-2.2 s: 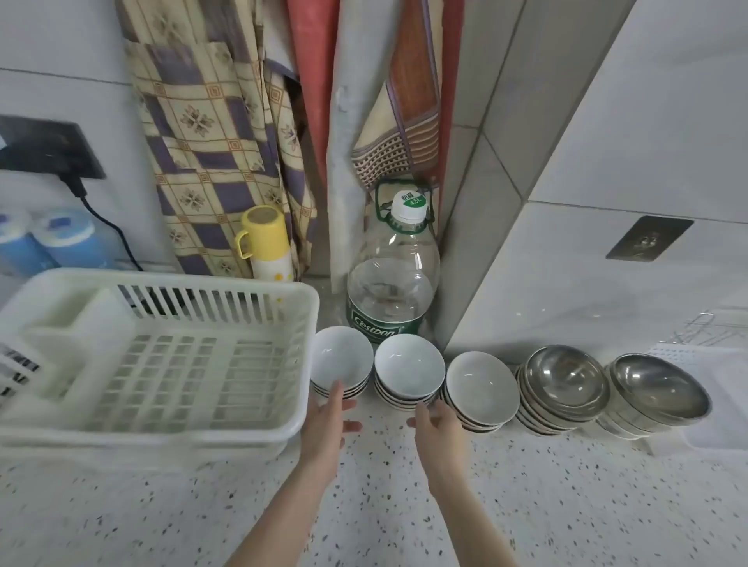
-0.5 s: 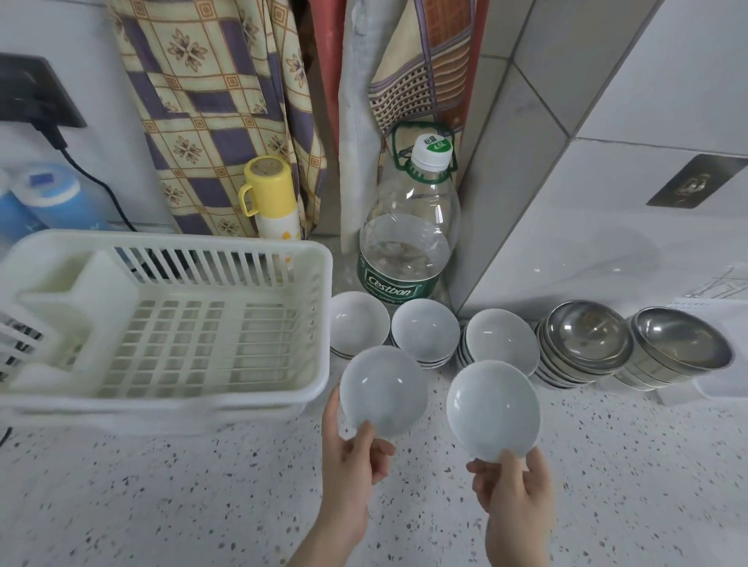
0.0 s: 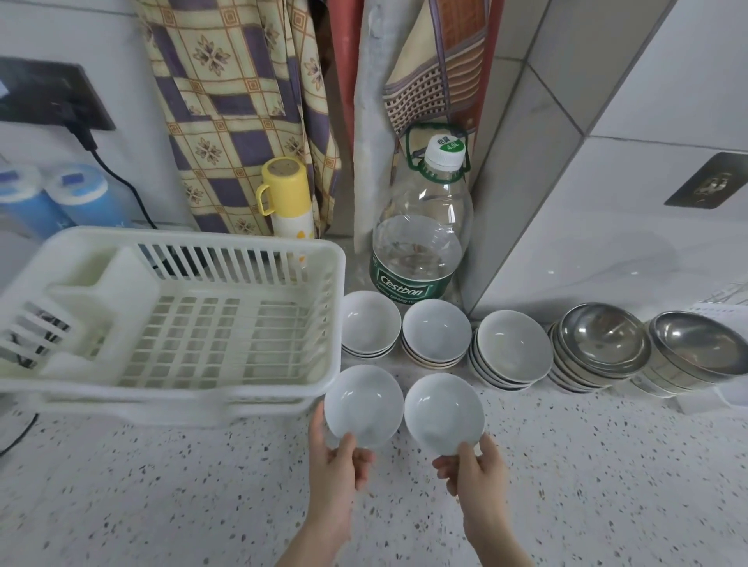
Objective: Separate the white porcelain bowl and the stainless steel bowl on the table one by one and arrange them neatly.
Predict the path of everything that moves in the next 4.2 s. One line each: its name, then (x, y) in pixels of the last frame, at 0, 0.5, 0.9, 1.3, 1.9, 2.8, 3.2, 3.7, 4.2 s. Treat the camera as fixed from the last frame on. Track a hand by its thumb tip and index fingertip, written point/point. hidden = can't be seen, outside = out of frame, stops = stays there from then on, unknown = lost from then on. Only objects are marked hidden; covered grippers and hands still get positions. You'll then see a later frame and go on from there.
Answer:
left hand: (349, 431)/(329, 392) (346, 428)/(326, 386) (347, 426)/(330, 384) (352, 426)/(333, 386) (360, 432)/(330, 389) (386, 350)/(340, 335) (365, 336)/(342, 331) (362, 343)/(378, 329) (367, 342)/(363, 336)
right hand: (463, 453)/(454, 426) (461, 447)/(453, 418) (457, 443)/(450, 417) (456, 440)/(452, 415) (456, 435)/(457, 418) (455, 356)/(447, 371) (447, 349)/(438, 367) (452, 359)/(439, 364) (445, 357)/(435, 355)

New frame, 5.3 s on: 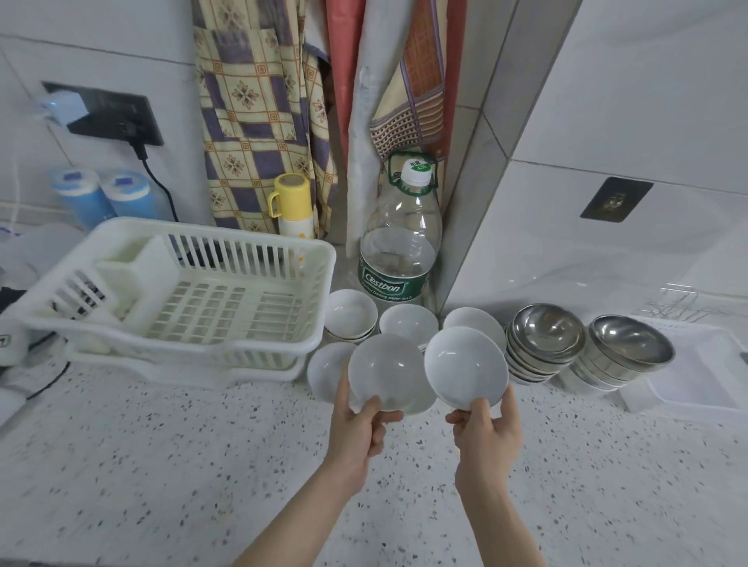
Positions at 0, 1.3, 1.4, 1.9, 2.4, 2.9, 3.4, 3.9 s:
white porcelain bowl: (388, 373) (242, 457) (221, 447) (168, 419) (170, 411) (175, 411) (178, 406) (179, 405)
white porcelain bowl: (465, 368) (350, 463) (322, 456) (266, 426) (259, 420) (259, 417) (260, 414) (255, 411)
left hand: (377, 398)/(356, 358) (238, 494)/(218, 453) (213, 483)/(197, 442) (157, 448)/(147, 408) (155, 437)/(146, 400) (152, 439)/(151, 402) (154, 432)/(145, 397) (158, 426)/(152, 417)
right hand: (475, 407)/(489, 369) (367, 504)/(378, 453) (337, 498)/(347, 446) (276, 459)/(295, 416) (267, 453)/(290, 412) (262, 442)/(292, 410) (264, 435)/(298, 410) (297, 438)/(302, 433)

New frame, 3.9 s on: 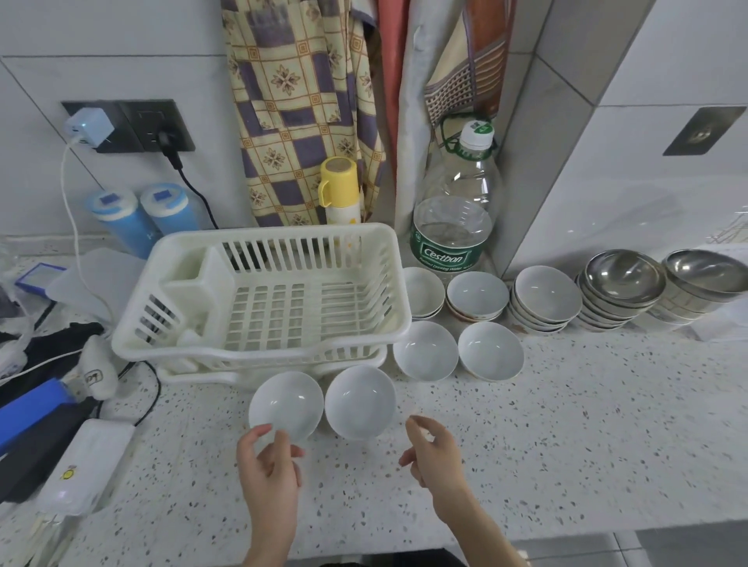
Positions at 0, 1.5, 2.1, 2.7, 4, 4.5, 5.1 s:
off-white porcelain bowl: (422, 291) (422, 291) (422, 287) (434, 290) (440, 423) (441, 428) (434, 424)
white porcelain bowl: (477, 293) (477, 293) (478, 293) (495, 295) (520, 426) (516, 422) (509, 422)
left hand: (282, 431)/(277, 424) (421, 307)/(409, 303) (425, 312)/(416, 287) (438, 314)/(415, 283) (429, 459)/(401, 410) (433, 461)/(412, 418) (429, 454)/(404, 416)
right hand: (408, 419)/(408, 413) (490, 310)/(478, 326) (490, 311)/(485, 313) (507, 316)/(501, 307) (540, 461)/(536, 435) (537, 455)/(533, 428) (533, 449)/(526, 427)

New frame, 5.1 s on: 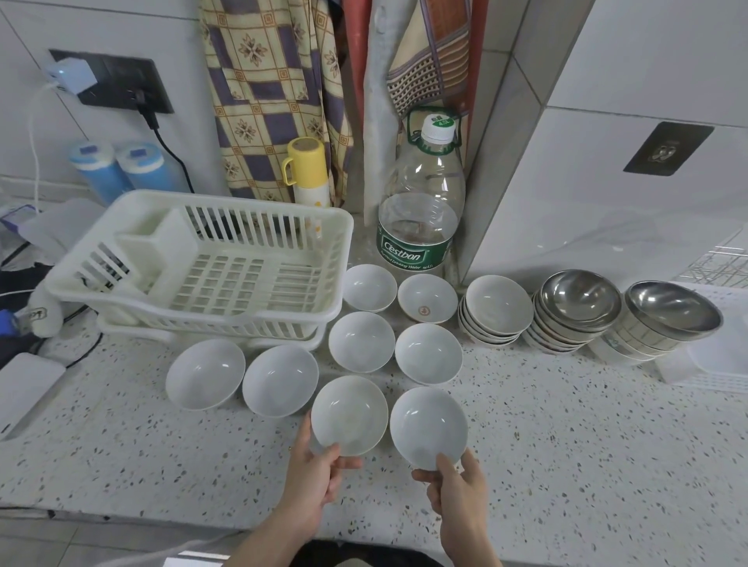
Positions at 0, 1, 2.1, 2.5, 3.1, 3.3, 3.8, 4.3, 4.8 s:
large off-white porcelain bowl: (499, 304) (499, 304) (499, 304) (499, 304) (500, 305) (499, 306) (500, 303) (446, 295) (438, 311)
left hand: (336, 444)/(321, 402) (343, 438)/(324, 402) (404, 400)/(407, 420) (482, 320)/(461, 307) (477, 320)/(467, 291) (478, 318)/(467, 291) (475, 313)/(466, 285) (428, 323)/(421, 300) (422, 340)/(409, 313)
right hand: (443, 459)/(445, 436) (433, 452)/(435, 443) (521, 464)/(534, 449) (562, 401)/(568, 389) (557, 392)/(556, 378) (553, 389)/(551, 376) (541, 377)/(535, 364) (510, 322)/(502, 338) (511, 334)/(503, 332)

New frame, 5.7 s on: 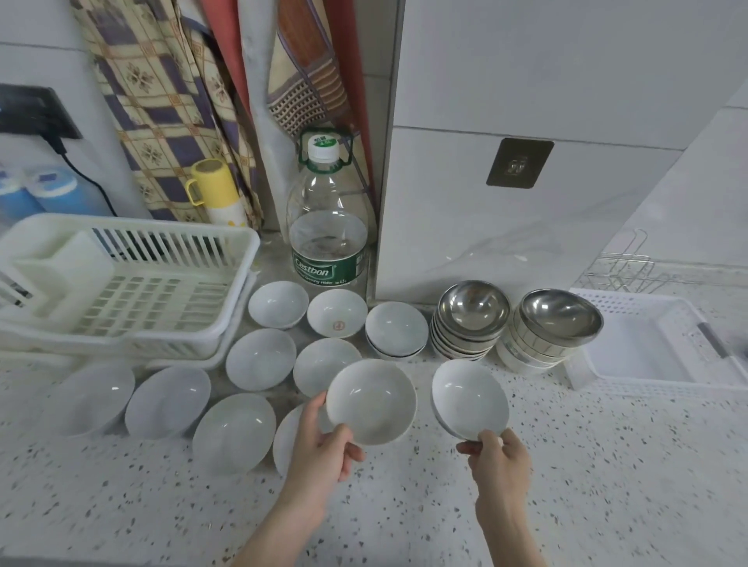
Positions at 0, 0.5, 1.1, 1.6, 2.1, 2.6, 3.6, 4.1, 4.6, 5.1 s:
large off-white porcelain bowl: (372, 402) (381, 445) (369, 445) (372, 448) (387, 461) (399, 483) (390, 480) stops
white porcelain bowl: (470, 400) (461, 409) (410, 392) (403, 390) (399, 394) stops
left hand: (344, 432)/(336, 391) (349, 472)/(350, 427) (338, 476)/(338, 432) (341, 480)/(339, 433) (353, 490)/(353, 442) (366, 509)/(365, 454) (367, 494)/(324, 436) (376, 354)/(360, 346) (374, 337)/(374, 322) (372, 333)/(382, 320)
right hand: (482, 440)/(475, 425) (478, 447)/(470, 430) (430, 427)/(420, 404) (418, 425)/(403, 418) (440, 420)/(422, 426) (437, 497)/(426, 471) (426, 477)/(423, 460) (468, 387)/(460, 386) (504, 318)/(521, 316) (503, 320)/(508, 314)

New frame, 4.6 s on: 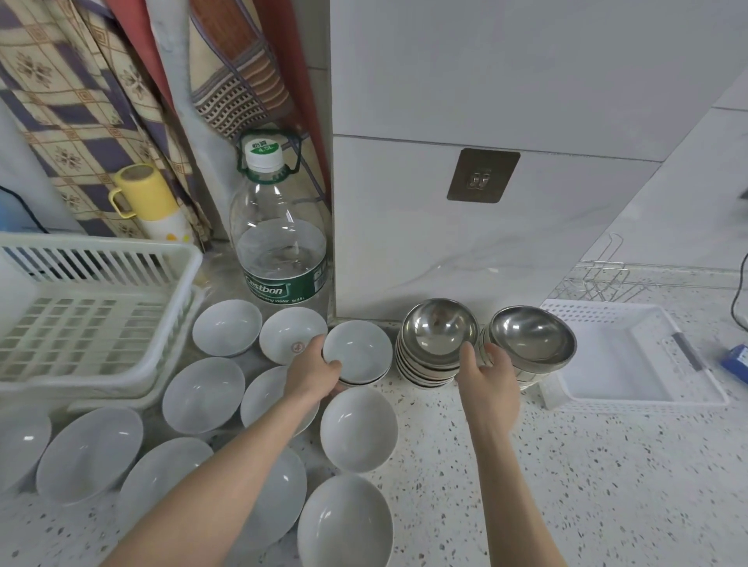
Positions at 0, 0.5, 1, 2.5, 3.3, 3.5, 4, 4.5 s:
white porcelain bowl: (358, 351) (358, 352) (352, 343) (416, 484) (448, 431) (447, 428) (440, 429) (441, 431)
stainless steel bowl: (439, 331) (440, 331) (446, 322) (533, 512) (543, 452) (542, 451) (527, 440) (520, 435)
left hand: (333, 362)/(334, 343) (331, 357)/(342, 342) (319, 355)/(324, 330) (374, 508)/(380, 457) (424, 462)/(416, 422) (424, 461)/(417, 420) (420, 455)/(395, 406) (424, 446)/(391, 402)
right hand: (470, 344)/(490, 338) (471, 343)/(477, 335) (479, 343)/(477, 341) outside/(529, 562) (566, 500)/(559, 480) (566, 493)/(571, 473) (553, 475)/(558, 457) (541, 469)/(552, 455)

